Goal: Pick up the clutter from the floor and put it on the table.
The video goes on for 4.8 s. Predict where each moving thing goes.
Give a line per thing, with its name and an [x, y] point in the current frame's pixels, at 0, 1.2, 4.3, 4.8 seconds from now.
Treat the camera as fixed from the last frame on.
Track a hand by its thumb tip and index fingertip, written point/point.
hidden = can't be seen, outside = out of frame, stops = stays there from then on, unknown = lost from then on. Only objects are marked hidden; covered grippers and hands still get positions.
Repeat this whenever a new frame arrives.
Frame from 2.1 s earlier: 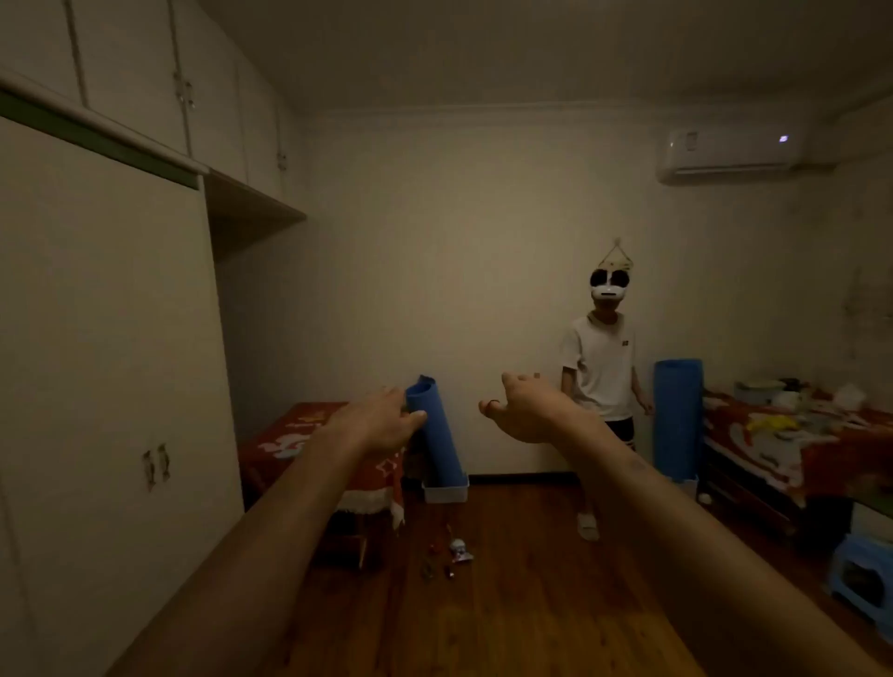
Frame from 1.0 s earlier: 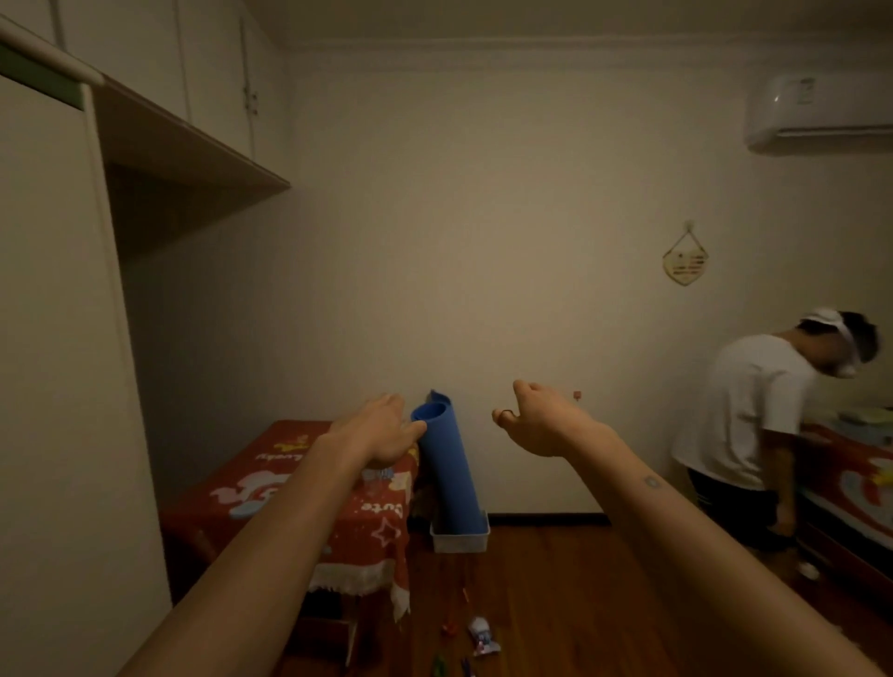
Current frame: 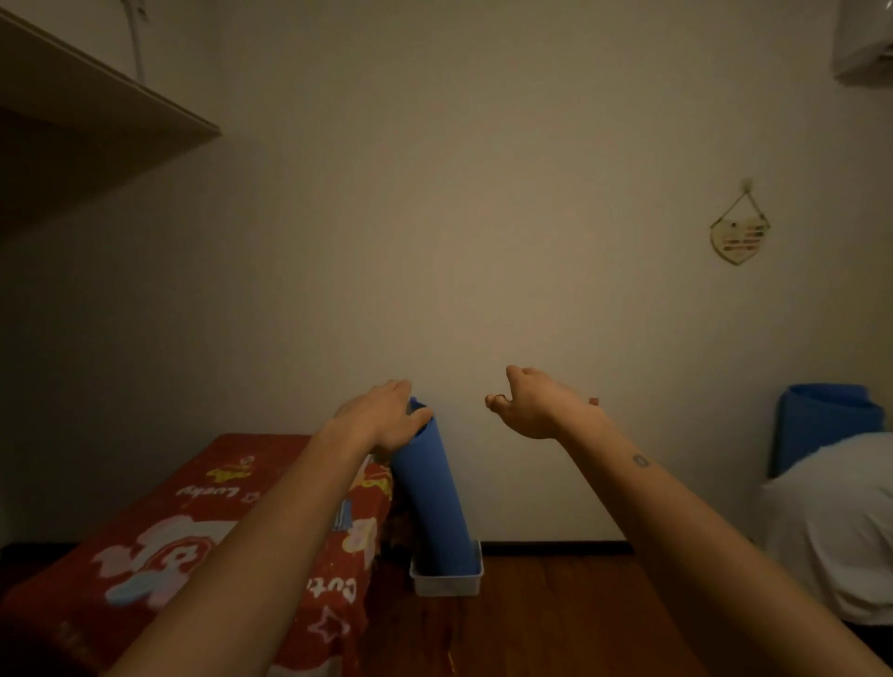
left hand: [428, 409]/[407, 386] [435, 344]/[418, 329] unknown
right hand: [487, 396]/[510, 376] [471, 337]/[481, 327] outside outside

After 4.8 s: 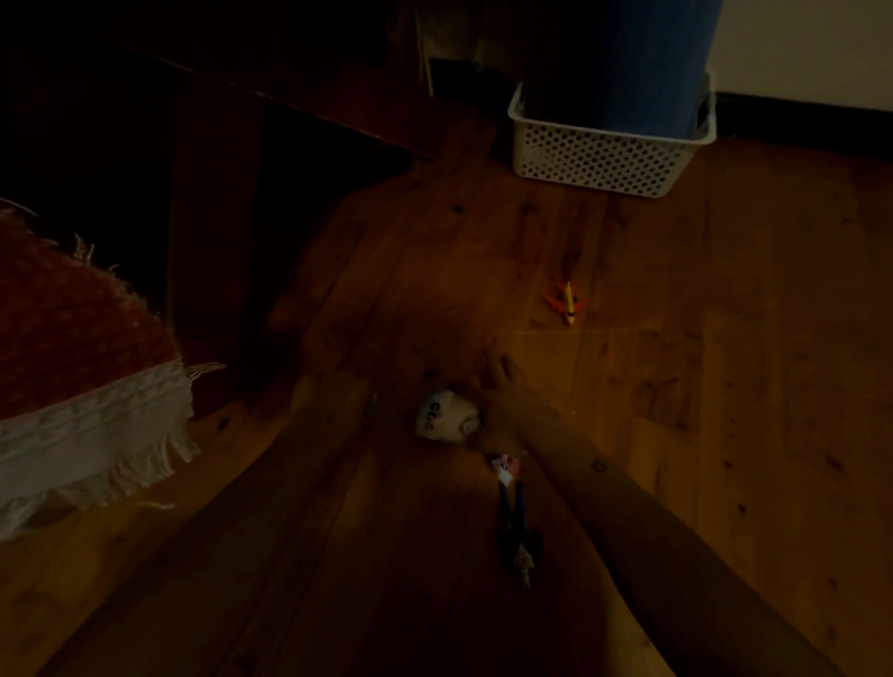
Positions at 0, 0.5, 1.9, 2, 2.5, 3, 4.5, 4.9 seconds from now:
white and blue packet: [459, 423] [475, 410] hidden hidden hidden hidden hidden hidden
left hand: [372, 402]/[366, 396] [397, 394]/[391, 384] unknown
right hand: [466, 442]/[455, 374] [476, 423]/[480, 373] unknown

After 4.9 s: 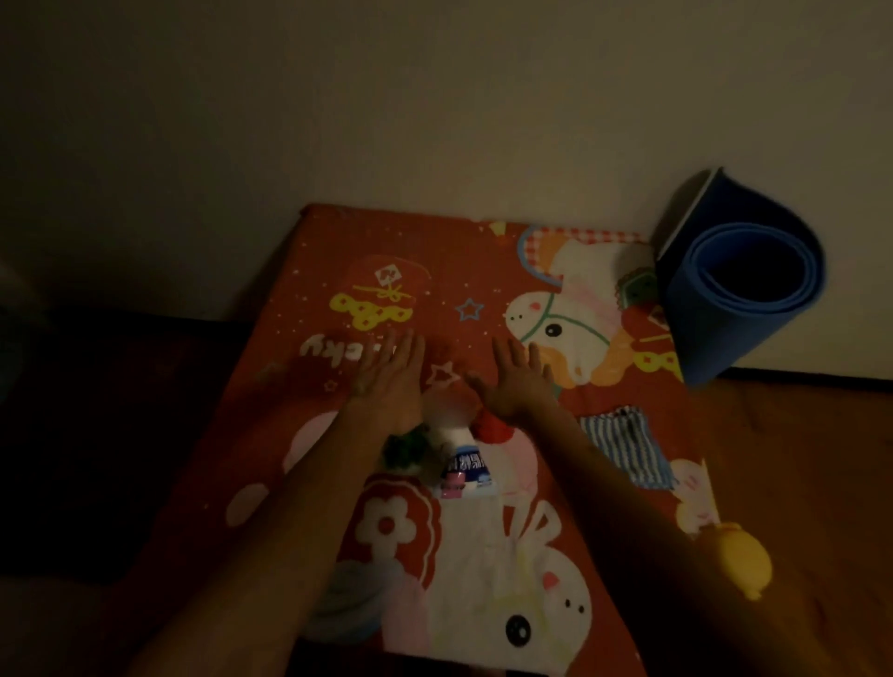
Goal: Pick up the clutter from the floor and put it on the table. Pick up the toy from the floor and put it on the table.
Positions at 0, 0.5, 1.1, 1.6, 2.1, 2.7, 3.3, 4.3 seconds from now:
left hand: [432, 383]/[418, 331] [574, 244]/[526, 178] outside outside outside outside outside [696, 537]/[686, 502]
right hand: [466, 371]/[498, 335] [596, 249]/[662, 200] outside outside outside outside outside [729, 530]/[733, 514]

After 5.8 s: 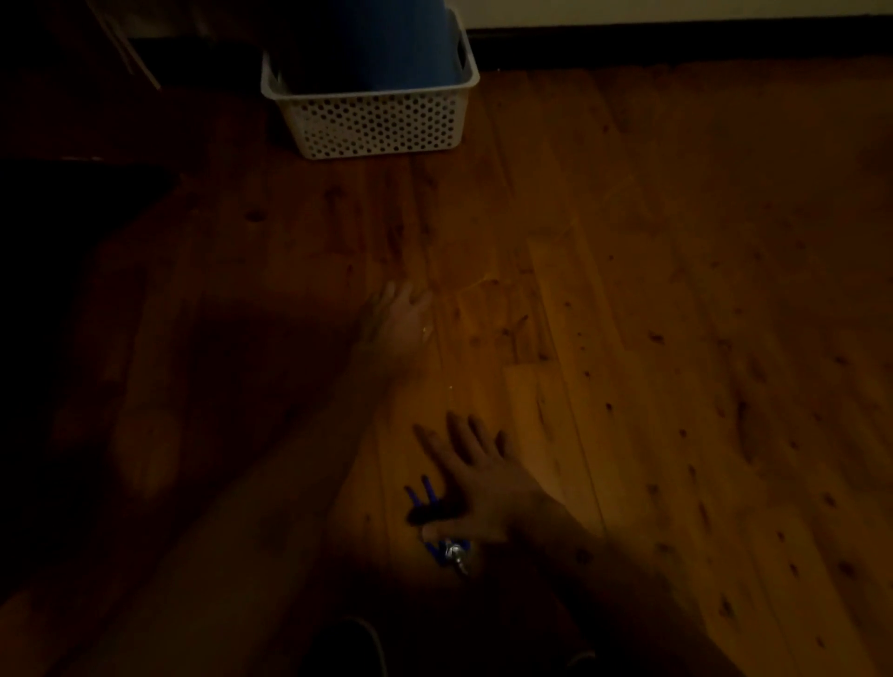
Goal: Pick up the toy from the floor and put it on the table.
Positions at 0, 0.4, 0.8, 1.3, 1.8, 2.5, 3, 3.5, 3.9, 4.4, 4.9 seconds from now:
small orange toy airplane: [426, 329] [436, 308] [449, 280] [473, 229] hidden hidden hidden hidden hidden hidden hidden
blue action figure: [440, 532] [471, 446] [510, 339] [576, 160] hidden hidden hidden hidden hidden hidden hidden

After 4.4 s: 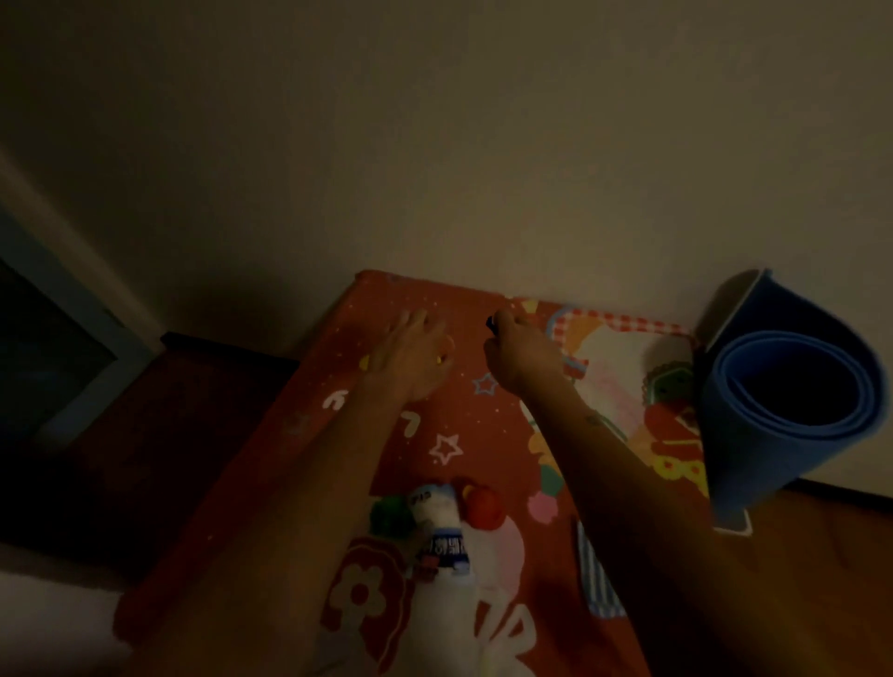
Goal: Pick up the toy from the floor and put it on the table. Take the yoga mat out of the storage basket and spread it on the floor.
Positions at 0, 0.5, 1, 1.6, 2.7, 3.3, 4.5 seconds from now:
small orange toy airplane: [442, 359] hidden hidden [422, 433] stops
blue action figure: [493, 324] [460, 409] [460, 423] [471, 439] stops
left hand: [448, 350]/[440, 321] [444, 437]/[436, 405] [447, 431]/[433, 401] [487, 257]/[465, 216] outside unknown
right hand: [493, 336]/[497, 322] [455, 414]/[463, 404] [458, 419]/[470, 407] [540, 237]/[563, 225] outside unknown

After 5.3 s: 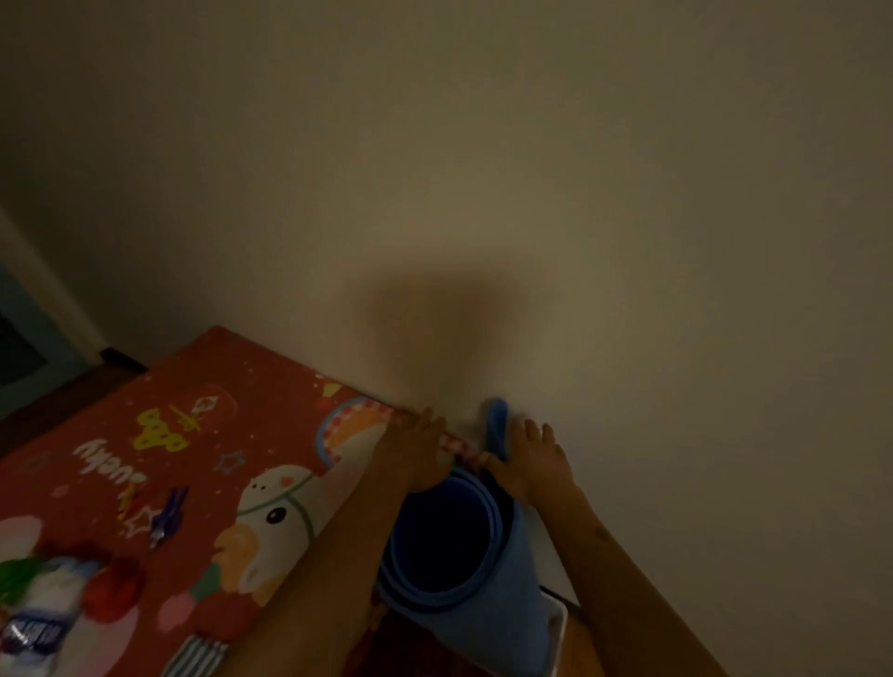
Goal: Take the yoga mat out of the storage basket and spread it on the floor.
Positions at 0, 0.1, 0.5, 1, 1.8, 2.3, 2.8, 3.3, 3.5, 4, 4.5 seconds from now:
rolled blue yoga mat: [463, 569] [463, 569] [459, 562] [495, 566] [552, 612] outside outside outside outside outside outside
left hand: [455, 461]/[441, 410] [456, 488]/[446, 421] [432, 487]/[442, 463] [473, 472]/[481, 475] [530, 487]/[534, 426] [529, 542]/[534, 495] outside/[502, 646] outside outside outside outside
right hand: [479, 453]/[517, 415] [467, 470]/[509, 426] [481, 495]/[506, 439] [529, 493]/[531, 465] [595, 498]/[592, 464] [609, 583]/[597, 515] outside/[596, 658] outside outside outside outside

